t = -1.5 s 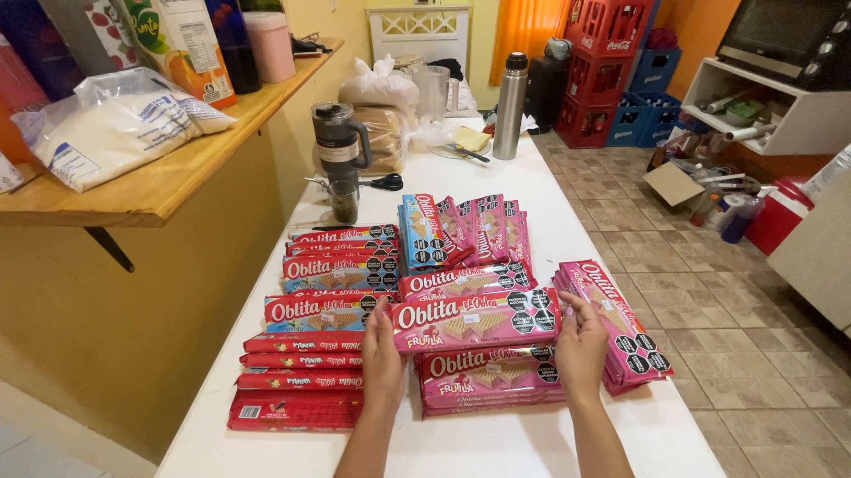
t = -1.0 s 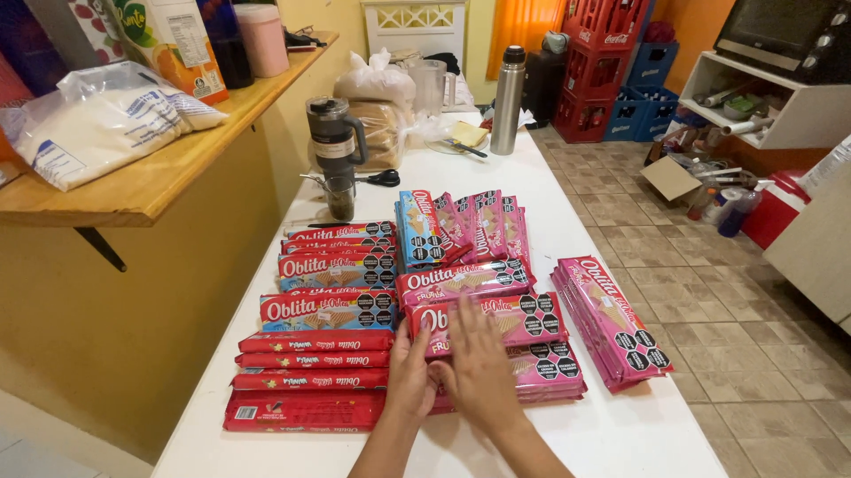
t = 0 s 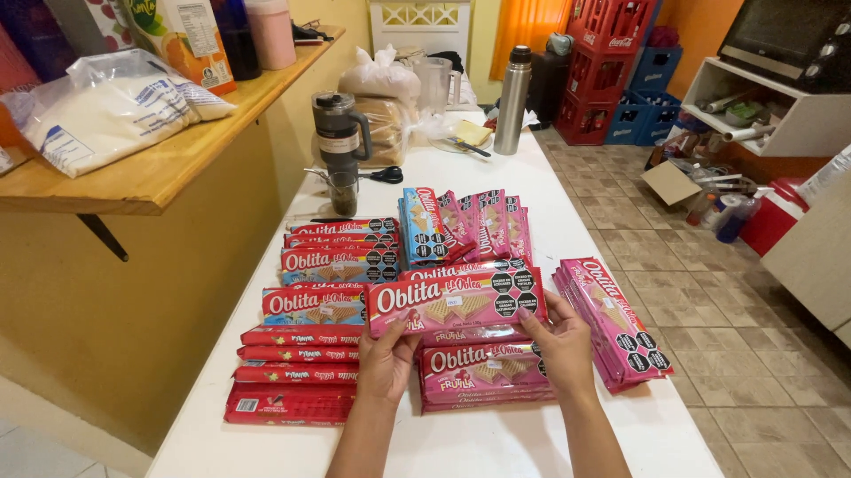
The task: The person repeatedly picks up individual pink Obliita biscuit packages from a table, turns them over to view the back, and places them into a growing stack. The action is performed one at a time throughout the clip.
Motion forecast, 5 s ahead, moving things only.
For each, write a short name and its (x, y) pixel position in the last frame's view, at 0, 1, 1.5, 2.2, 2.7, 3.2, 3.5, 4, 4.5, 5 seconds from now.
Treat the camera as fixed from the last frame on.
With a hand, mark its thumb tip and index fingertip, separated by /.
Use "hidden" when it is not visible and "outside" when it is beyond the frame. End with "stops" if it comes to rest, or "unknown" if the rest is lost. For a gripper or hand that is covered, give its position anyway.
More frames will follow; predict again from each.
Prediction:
pink Oblita wafer package: (456, 305) (452, 297) (383, 302) (426, 298) (451, 290) (452, 291) (451, 291) (445, 305) (526, 284) (619, 309)
left hand: (404, 318)/(388, 303) (429, 322)/(399, 283) (429, 324)/(447, 318) (431, 317)/(448, 323) (413, 312)/(415, 304) (416, 313)/(418, 302) (424, 315)/(422, 326) (449, 336)/(434, 305) (446, 330)/(442, 303) (441, 335)/(445, 319)
right hand: (521, 312)/(532, 287) (536, 329)/(512, 301) (455, 352)/(461, 304) (502, 314)/(517, 295) (531, 304)/(538, 289) (532, 305)/(540, 293) (528, 305)/(535, 292) (502, 347)/(471, 301) (566, 317)/(569, 290) (658, 327)/(661, 318)

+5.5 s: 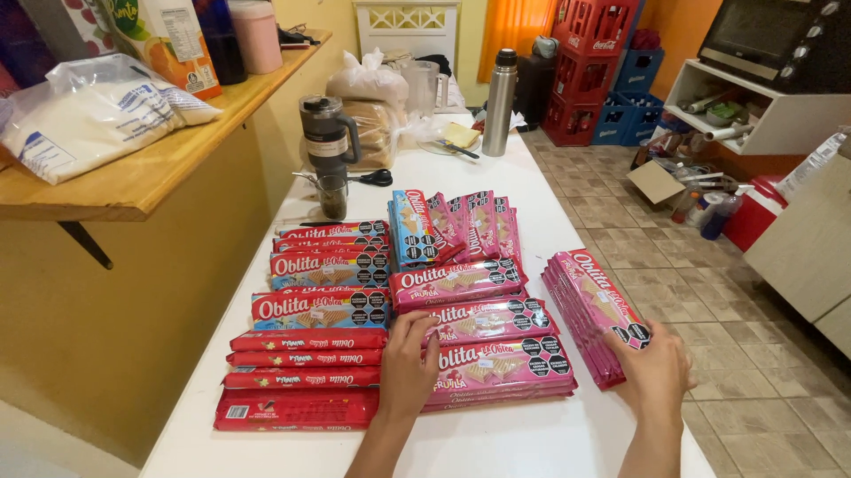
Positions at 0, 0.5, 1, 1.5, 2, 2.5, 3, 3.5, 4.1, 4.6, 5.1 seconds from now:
pink Oblita wafer package: (496, 366) (496, 366) (493, 362) (489, 346) (463, 308) (450, 294) stops
left hand: (434, 337)/(437, 320) (428, 336)/(430, 318) (417, 342)/(407, 328) (420, 339)/(408, 325) (390, 318)/(371, 300) (382, 316)/(377, 304) (387, 312)/(386, 303) stops
right hand: (604, 331)/(648, 320) (595, 331)/(642, 306) (537, 341)/(566, 337) (544, 334)/(563, 321) (535, 321)/(543, 294) (521, 313)/(522, 295) (524, 310)/(525, 299) stops

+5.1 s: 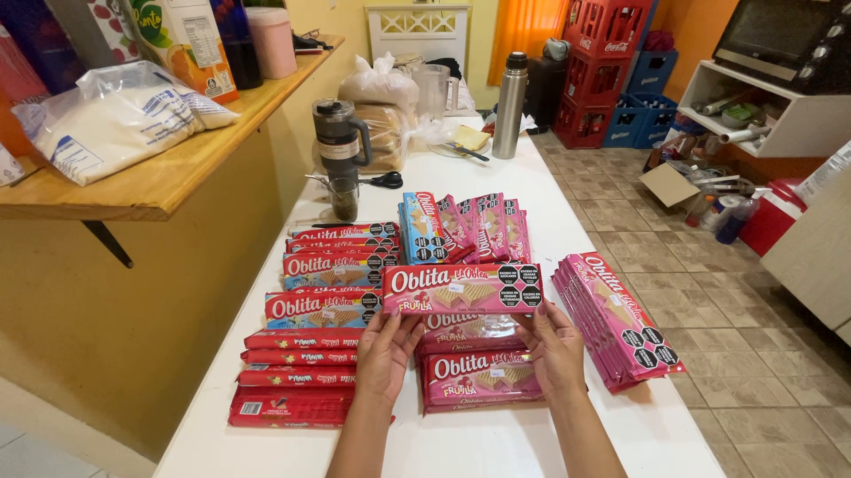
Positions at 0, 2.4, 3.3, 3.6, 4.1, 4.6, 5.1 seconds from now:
pink Oblita wafer package: (461, 288) hidden (470, 318) (464, 294) (465, 241) (461, 227) (460, 222)

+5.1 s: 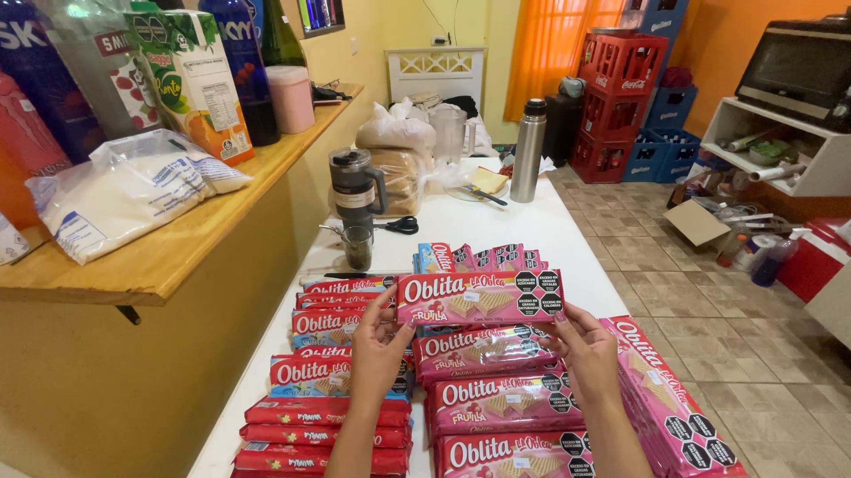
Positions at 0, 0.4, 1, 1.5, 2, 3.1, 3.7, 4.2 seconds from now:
pink Oblita wafer package: (479, 297) (481, 299) (418, 307) (462, 305) (479, 303) (481, 303) (481, 301) (470, 297)
left hand: (410, 322)/(394, 288) (426, 336)/(414, 292) (458, 326)/(463, 313) (420, 316)/(416, 320) (419, 320)/(417, 309) (421, 321)/(418, 308) (420, 320)/(417, 307) (413, 310)/(403, 301)
right hand: (556, 319)/(555, 302) (560, 317)/(561, 301) (477, 353)/(491, 311) (540, 320)/(551, 297) (563, 314)/(566, 297) (566, 313)/(569, 297) (570, 313)/(569, 295) (553, 318)/(556, 292)

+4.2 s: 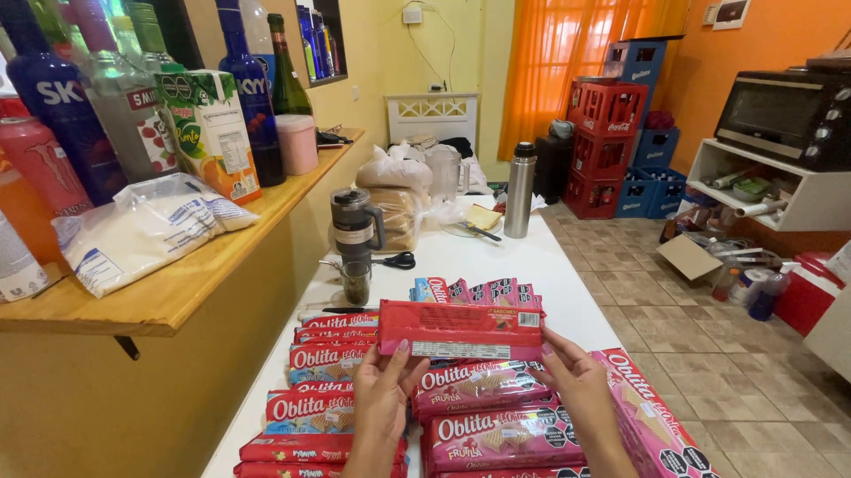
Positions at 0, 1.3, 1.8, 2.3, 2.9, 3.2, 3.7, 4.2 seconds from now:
pink Oblita wafer package: (460, 331) (646, 417) (654, 419) (650, 416) (660, 423) stops
pink Oblita wafer package: (479, 381) (479, 381) (479, 381) (483, 388) (478, 383) (471, 365) (470, 350) (468, 350)
left hand: (406, 344)/(397, 335) (470, 431)/(469, 403) (443, 410)/(426, 369) (448, 427)/(424, 368) (433, 412)/(429, 359) (429, 400)/(412, 338) (414, 371)/(385, 319) (412, 371)/(384, 319)
right hand: (541, 351)/(543, 326) (654, 401)/(657, 384) (629, 434)/(661, 393) (611, 388)/(650, 354) (522, 384)/(548, 351) (539, 361)/(528, 365) (552, 358)/(538, 353) (551, 359)/(538, 354)

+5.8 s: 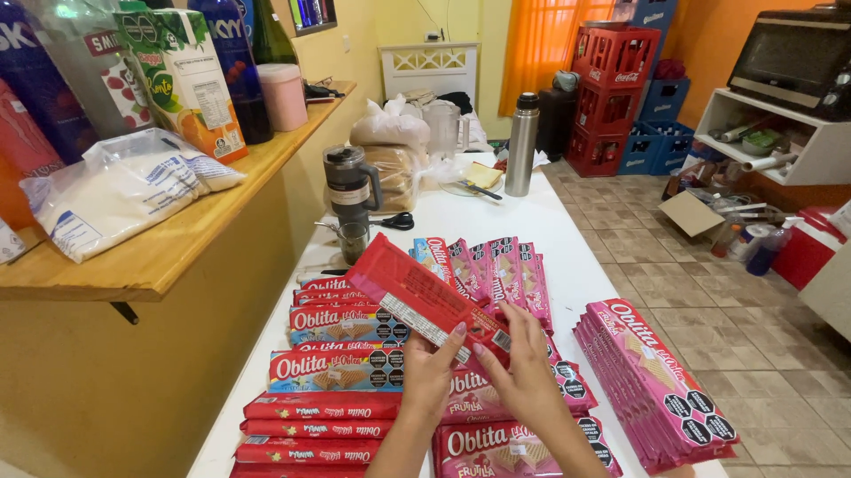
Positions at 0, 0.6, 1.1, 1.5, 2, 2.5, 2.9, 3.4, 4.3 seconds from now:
pink Oblita wafer package: (428, 301) (463, 315) (475, 341) (473, 340) (464, 316) (462, 318) (460, 318) (455, 321) (441, 293)
left hand: (464, 328)/(453, 309) (389, 301)/(386, 291) (399, 308)/(390, 293) (409, 352)/(392, 298) (386, 316)/(375, 302) (373, 306)/(367, 307) (367, 302)/(366, 307) (359, 301)/(364, 311) (418, 303)/(400, 290)
right hand: (477, 344)/(498, 304) (541, 312)/(544, 296) (553, 308)/(556, 299) (557, 308)/(559, 304) (556, 303)/(553, 296) (553, 304)/(550, 300) (552, 304)/(549, 304) (551, 305)/(547, 308) (666, 301)/(668, 290)

